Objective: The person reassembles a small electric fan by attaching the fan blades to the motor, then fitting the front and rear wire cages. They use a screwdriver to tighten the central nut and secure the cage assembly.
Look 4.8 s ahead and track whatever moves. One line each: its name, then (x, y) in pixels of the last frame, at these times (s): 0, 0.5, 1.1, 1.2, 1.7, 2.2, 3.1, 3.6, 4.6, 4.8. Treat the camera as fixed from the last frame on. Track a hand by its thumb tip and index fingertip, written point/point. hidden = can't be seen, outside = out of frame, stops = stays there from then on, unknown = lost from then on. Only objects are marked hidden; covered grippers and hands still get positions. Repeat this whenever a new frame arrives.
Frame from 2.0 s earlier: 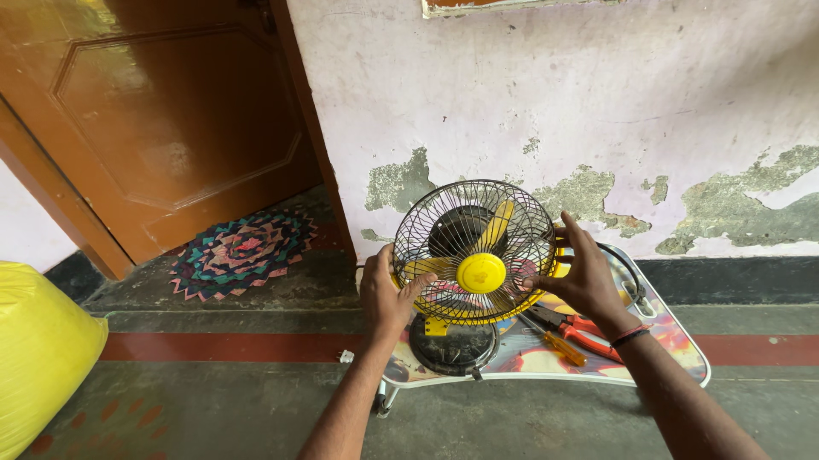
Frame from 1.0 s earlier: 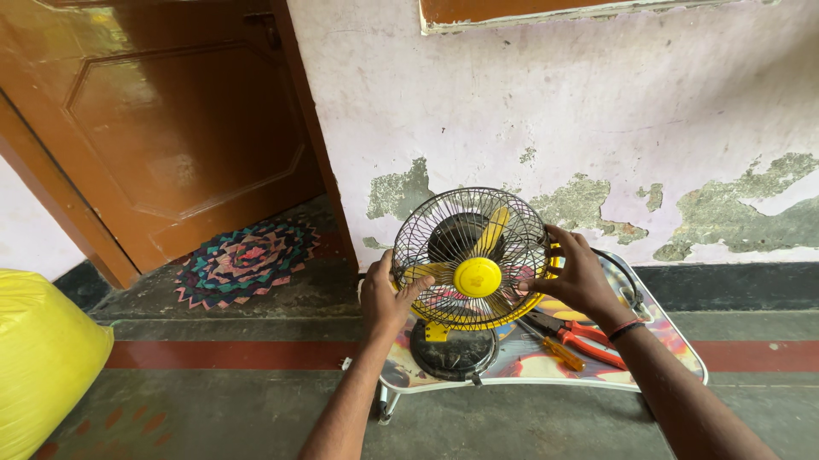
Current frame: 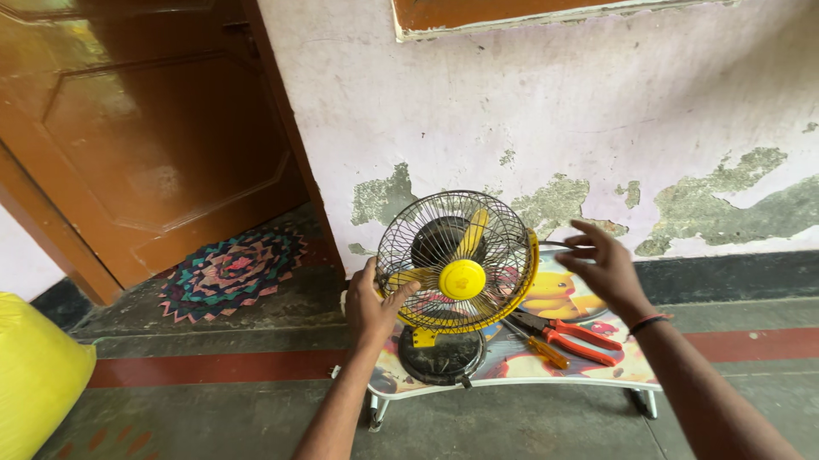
black fan cage retaining ring: (558, 281) (558, 281) (558, 277) (560, 273) (663, 168) (482, 247) (456, 273) stops
right hand: (558, 260)/(570, 224) (651, 296)/(657, 290) (613, 288)/(622, 288) (619, 285)/(626, 288) (704, 252)/(745, 213) (548, 294)/(584, 231) (527, 288)/(544, 259) (474, 190)/(462, 181) (476, 190)/(472, 186) (475, 188)/(471, 183)

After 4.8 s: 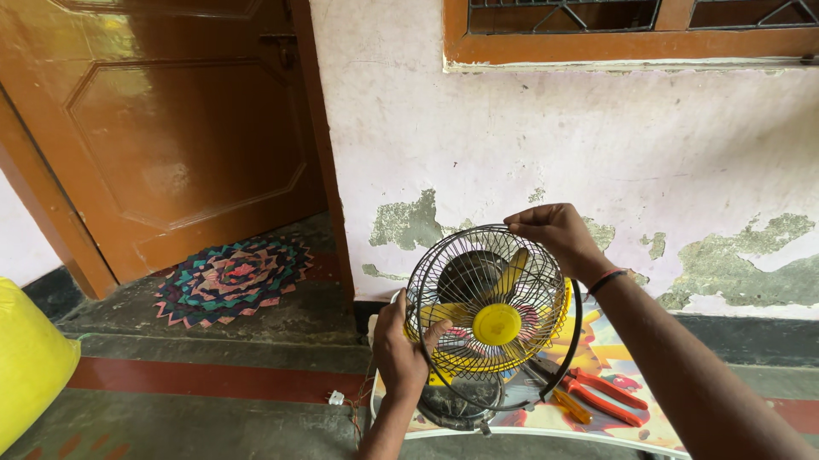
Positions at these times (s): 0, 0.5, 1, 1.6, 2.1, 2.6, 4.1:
black fan cage retaining ring: (499, 317) (494, 313) (495, 311) (521, 316) (493, 312) stops
left hand: (450, 321)/(407, 291) (453, 324)/(406, 294) (450, 321)/(404, 302) (447, 313)/(402, 297) (443, 311)/(403, 299) (436, 310)/(406, 305) (472, 321)/(472, 217)
right hand: (513, 228)/(508, 222) (505, 233)/(498, 228) (506, 232)/(499, 225) (526, 216)/(528, 211) (506, 232)/(502, 221) (491, 282)/(507, 215) (514, 389)/(519, 374)

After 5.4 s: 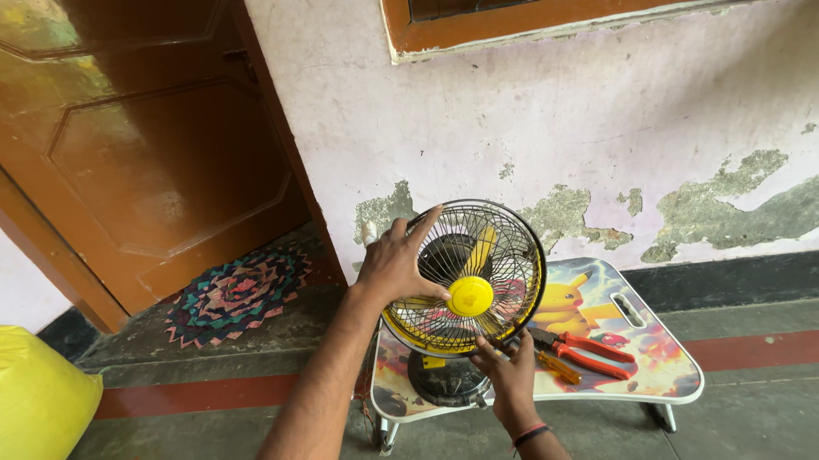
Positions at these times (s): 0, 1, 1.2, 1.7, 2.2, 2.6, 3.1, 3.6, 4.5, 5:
left hand: (444, 304)/(435, 204) (433, 298)/(433, 204) (436, 296)/(430, 204) (436, 296)/(429, 207) (440, 299)/(434, 207) (459, 286)/(431, 208) (452, 280)/(435, 211) (456, 277)/(434, 202) (457, 273)/(445, 209) (459, 268)/(431, 200)
right hand: (482, 341)/(507, 325) (480, 351)/(508, 329) (484, 351)/(512, 327) (515, 336)/(530, 318) (539, 292)/(529, 289) (539, 298)/(528, 292) (536, 302)/(529, 296) (529, 300)/(535, 277) (539, 282)/(543, 271) (537, 276)/(533, 268)

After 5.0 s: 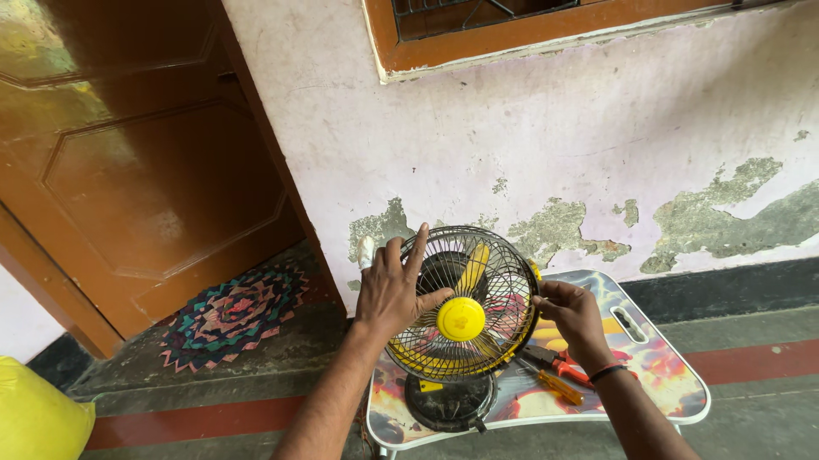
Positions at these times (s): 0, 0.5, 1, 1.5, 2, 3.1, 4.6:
left hand: (453, 294)/(422, 224) (451, 285)/(434, 234) (441, 289)/(408, 249) (433, 350)/(375, 328) (427, 348)/(388, 330) (414, 330)/(373, 292) (396, 239)/(401, 232)
right hand: (536, 296)/(532, 288) (536, 295)/(532, 288) (514, 299)/(540, 258) (491, 317)/(527, 266) (495, 314)/(533, 269) (491, 315)/(539, 266) (494, 316)/(543, 268)

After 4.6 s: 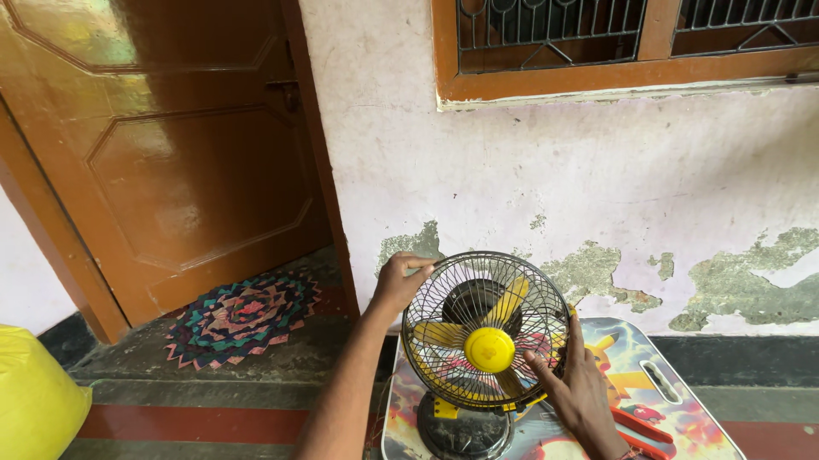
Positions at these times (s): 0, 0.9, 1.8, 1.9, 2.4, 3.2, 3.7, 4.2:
left hand: (433, 265)/(439, 259) (413, 303)/(411, 289) (426, 378)/(425, 375) (430, 383)/(426, 377) (455, 407)/(444, 404) (460, 406)/(419, 378) (526, 314)/(516, 243) (516, 341)/(512, 256)
right hand: (527, 357)/(581, 315) (519, 362)/(582, 317) (523, 357)/(577, 313) (523, 357)/(577, 313) (522, 361)/(582, 317) (518, 364)/(583, 320) (520, 367)/(581, 332) (532, 375)/(580, 342)

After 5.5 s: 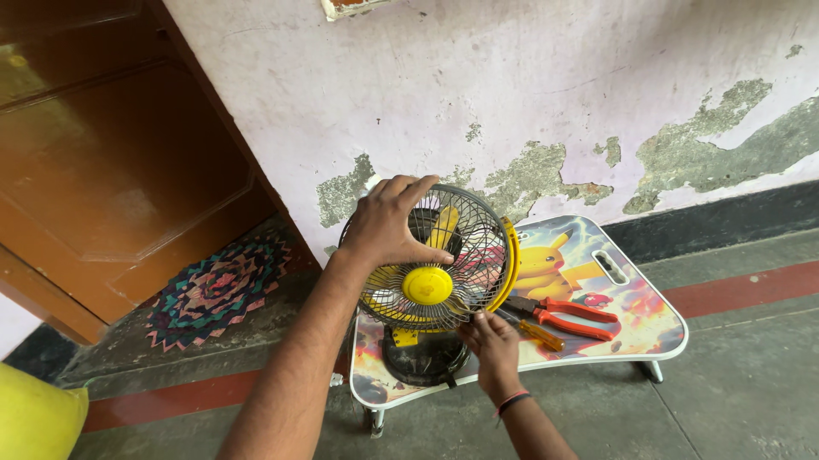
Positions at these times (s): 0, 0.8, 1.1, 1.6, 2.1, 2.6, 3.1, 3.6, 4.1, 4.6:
right hand: (481, 313)/(473, 312) (467, 327)/(464, 319) (457, 331)/(457, 326) (455, 330)/(456, 329) (455, 329)/(456, 328) (471, 328)/(467, 328) (466, 322)/(472, 316) (463, 324)/(475, 305) (462, 326)/(473, 306) (459, 331)/(469, 322)

